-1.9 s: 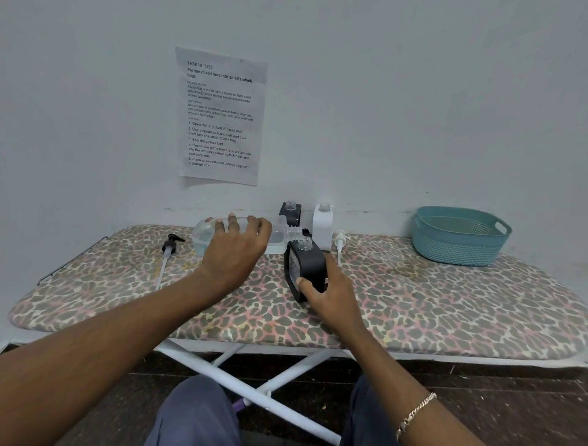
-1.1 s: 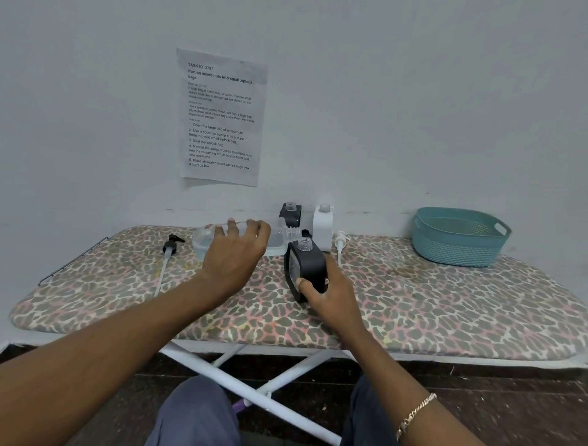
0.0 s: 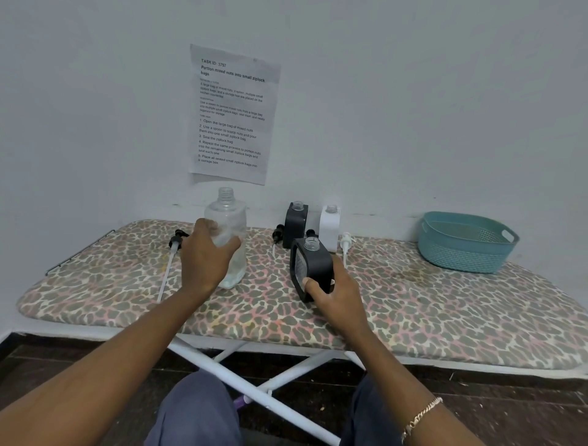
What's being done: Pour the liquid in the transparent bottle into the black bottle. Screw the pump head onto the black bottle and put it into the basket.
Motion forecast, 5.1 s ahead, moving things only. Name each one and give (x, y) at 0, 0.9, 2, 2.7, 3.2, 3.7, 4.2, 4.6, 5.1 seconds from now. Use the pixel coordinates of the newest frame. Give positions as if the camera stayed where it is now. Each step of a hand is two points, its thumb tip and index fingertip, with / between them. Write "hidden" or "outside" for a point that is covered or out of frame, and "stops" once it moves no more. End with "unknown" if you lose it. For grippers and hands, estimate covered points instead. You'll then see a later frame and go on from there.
black square dispenser bottle: (311, 269) (311, 269) (290, 266) (283, 267) (284, 268) (283, 267) (282, 267) (285, 271) (285, 272)
black pump head: (277, 237) (277, 237) (277, 237) (277, 237) (276, 235) (271, 230) (267, 175) (283, 173) (285, 220)
left hand: (239, 237)/(216, 228) (253, 244)/(212, 212) (308, 282)/(280, 251) (293, 282)/(273, 262) (292, 283)/(273, 270) (292, 283)/(272, 271) (289, 283)/(273, 268) stops
right hand: (305, 279)/(314, 256) (302, 281)/(315, 255) (323, 282)/(301, 268) (268, 192)/(275, 191) (264, 232)/(275, 230) (262, 230)/(272, 228) (268, 178)/(272, 175) (286, 179)/(286, 170) (285, 226)/(286, 215)

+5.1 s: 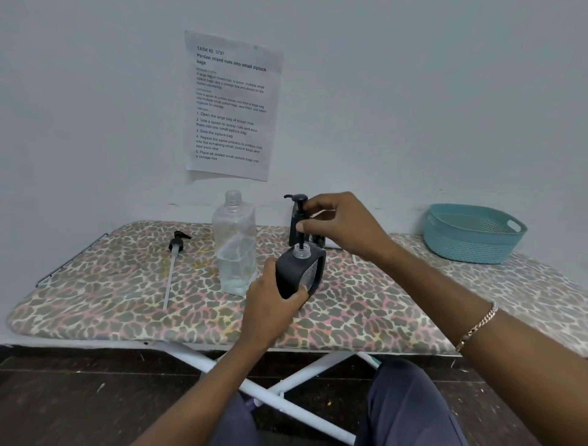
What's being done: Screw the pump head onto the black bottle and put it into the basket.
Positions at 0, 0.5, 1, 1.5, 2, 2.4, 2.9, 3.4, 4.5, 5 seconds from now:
black pump head: (300, 219) (304, 237) (308, 240) stops
right hand: (300, 226)/(299, 213) (304, 247)/(305, 231) (302, 255)/(308, 242) (311, 259)/(305, 236) (309, 258)/(300, 236) (287, 252)/(299, 236) (286, 255)/(305, 243) (301, 258)/(299, 241) stops

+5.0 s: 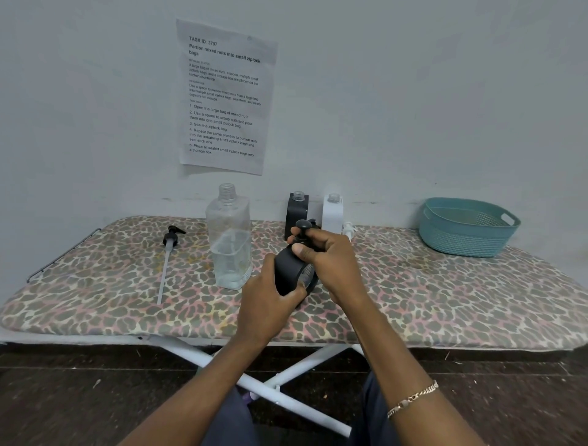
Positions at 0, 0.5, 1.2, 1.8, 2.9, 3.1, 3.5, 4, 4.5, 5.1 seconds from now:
black square dispenser bottle: (295, 272) (294, 272) (295, 270) (320, 274) (493, 173) (492, 188) (487, 212) (484, 218) (489, 214) (497, 217)
black pump head: (302, 234) (302, 233) (301, 235) (320, 234) (503, 137) (500, 158) (496, 192) (492, 202) (496, 198) (496, 199)
left hand: (304, 283)/(285, 270) (304, 283)/(286, 270) (306, 279)/(288, 268) (317, 283)/(302, 253) (482, 168)/(451, 163) (478, 184)/(464, 186) (457, 215)/(474, 206) (463, 224)/(477, 212) (468, 209)/(468, 192) (397, 214)/(392, 187)
right hand: (295, 248)/(293, 231) (295, 247)/(295, 231) (296, 264)/(297, 226) (335, 261)/(323, 235) (497, 161)/(516, 160) (493, 176)/(520, 178) (487, 206)/(515, 212) (472, 215)/(503, 216) (484, 209)/(515, 196) (424, 197)/(449, 176)

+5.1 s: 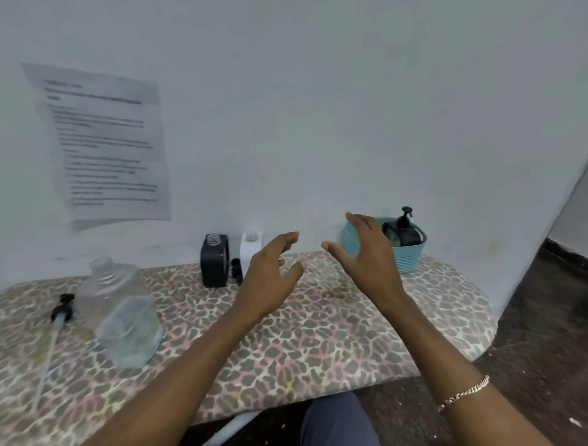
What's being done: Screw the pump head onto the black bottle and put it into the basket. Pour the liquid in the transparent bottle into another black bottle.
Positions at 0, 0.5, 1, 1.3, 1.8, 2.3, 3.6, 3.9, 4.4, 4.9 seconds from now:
transparent plastic bottle: (121, 315) (121, 315) (121, 315) (126, 305) (133, 303) (170, 317) (167, 317) (164, 317) (160, 316) (159, 316)
black square dispenser bottle: (215, 260) (215, 260) (213, 257) (218, 254) (217, 281) (248, 318) (243, 333) stops
left hand: (302, 260)/(296, 231) (180, 288)/(167, 257) (136, 310)/(68, 284) (141, 313)/(95, 293) (137, 318)/(109, 309) (171, 344)/(143, 315) (162, 351)/(163, 313) (156, 352)/(161, 310) (147, 351)/(160, 306) (145, 350)/(159, 303)
right hand: (325, 241)/(349, 214) (222, 269)/(245, 237) (185, 275)/(218, 251) (191, 264)/(224, 251) (199, 292)/(216, 279) (237, 340)/(249, 311) (219, 370)/(245, 323) stops

